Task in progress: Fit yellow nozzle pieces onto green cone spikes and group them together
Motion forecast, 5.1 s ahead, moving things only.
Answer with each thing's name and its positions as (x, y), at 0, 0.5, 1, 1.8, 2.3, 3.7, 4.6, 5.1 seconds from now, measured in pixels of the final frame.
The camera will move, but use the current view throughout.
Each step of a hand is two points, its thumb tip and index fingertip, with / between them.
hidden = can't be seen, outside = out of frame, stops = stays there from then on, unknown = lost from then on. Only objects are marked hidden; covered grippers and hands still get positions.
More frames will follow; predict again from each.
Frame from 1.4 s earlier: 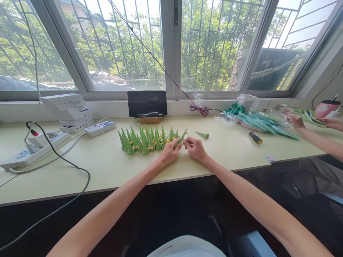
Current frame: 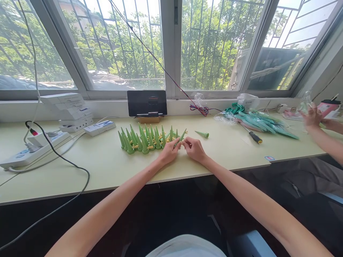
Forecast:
left hand: (181, 142)/(183, 138) (184, 149)/(182, 138) (183, 148)/(182, 142) (182, 149)/(181, 145) stops

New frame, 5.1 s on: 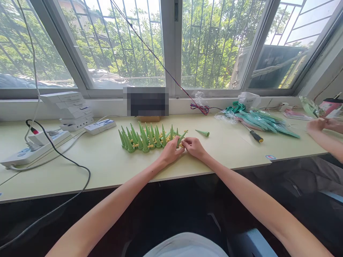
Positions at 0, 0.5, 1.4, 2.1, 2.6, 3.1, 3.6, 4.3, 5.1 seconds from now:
green cone spike: (181, 138) (181, 139) (179, 139) (179, 139) (181, 140) (181, 150) stops
left hand: (183, 147)/(180, 145) (184, 147)/(180, 146) (184, 147)/(181, 143) (182, 145)/(181, 144) (183, 145)/(182, 140) (186, 143)/(183, 146) (188, 150)/(184, 147) (183, 141)/(179, 148) (181, 139)/(181, 142)
right hand: (182, 142)/(184, 147) (182, 143)/(183, 148) (181, 144)/(181, 142) (183, 143)/(183, 145) (184, 143)/(183, 143) (192, 134)/(192, 140) (195, 136)/(193, 136) (190, 141)/(191, 139) (185, 140)/(184, 141)

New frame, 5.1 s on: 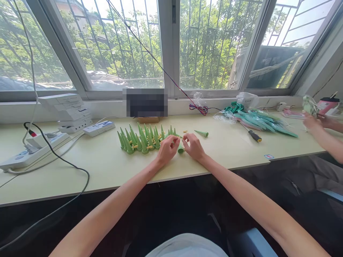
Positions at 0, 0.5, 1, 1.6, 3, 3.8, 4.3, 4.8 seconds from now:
green cone spike: (181, 151) (181, 151) (181, 151) (181, 151) (180, 149) (181, 146) (180, 137) (179, 133)
small yellow nozzle piece: (181, 138) (180, 139) (179, 140) (180, 138) (185, 132) (187, 137) (186, 138) (185, 135)
left hand: (180, 140)/(180, 143) (180, 141)/(180, 144) (179, 140)/(178, 144) (179, 139)/(178, 144) (184, 153)/(184, 148) (185, 148)/(186, 145) (183, 144)/(185, 139) (181, 142)/(184, 136)
right hand: (184, 140)/(183, 141) (181, 142)/(181, 143) (181, 141)/(181, 142) (183, 140)/(181, 141) (189, 136)/(186, 137) (190, 136)/(189, 139) (192, 136)/(191, 140) (190, 135)/(188, 138)

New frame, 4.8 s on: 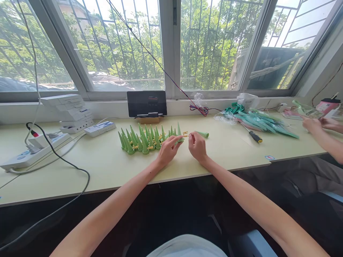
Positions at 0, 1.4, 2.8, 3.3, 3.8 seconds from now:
right hand: (191, 135)/(189, 138) (185, 138)/(184, 138) (184, 138)/(185, 145) (183, 139)/(183, 140) (183, 139)/(184, 139)

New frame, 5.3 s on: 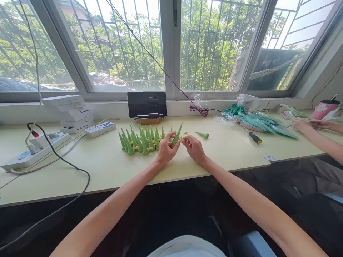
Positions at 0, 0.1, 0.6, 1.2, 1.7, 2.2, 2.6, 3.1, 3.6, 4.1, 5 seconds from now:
left hand: (181, 142)/(177, 134) (181, 142)/(177, 136) (181, 142)/(178, 140) (181, 141)/(179, 143) (180, 141)/(177, 146) stops
right hand: (183, 141)/(183, 142) (183, 141)/(182, 143) (182, 142)/(181, 144) (180, 144)/(180, 145) (179, 145)/(180, 147) (181, 144)/(182, 149) (181, 143)/(183, 151) (181, 144)/(181, 145) (182, 143)/(184, 150) (180, 144)/(181, 145) (181, 144)/(184, 150)

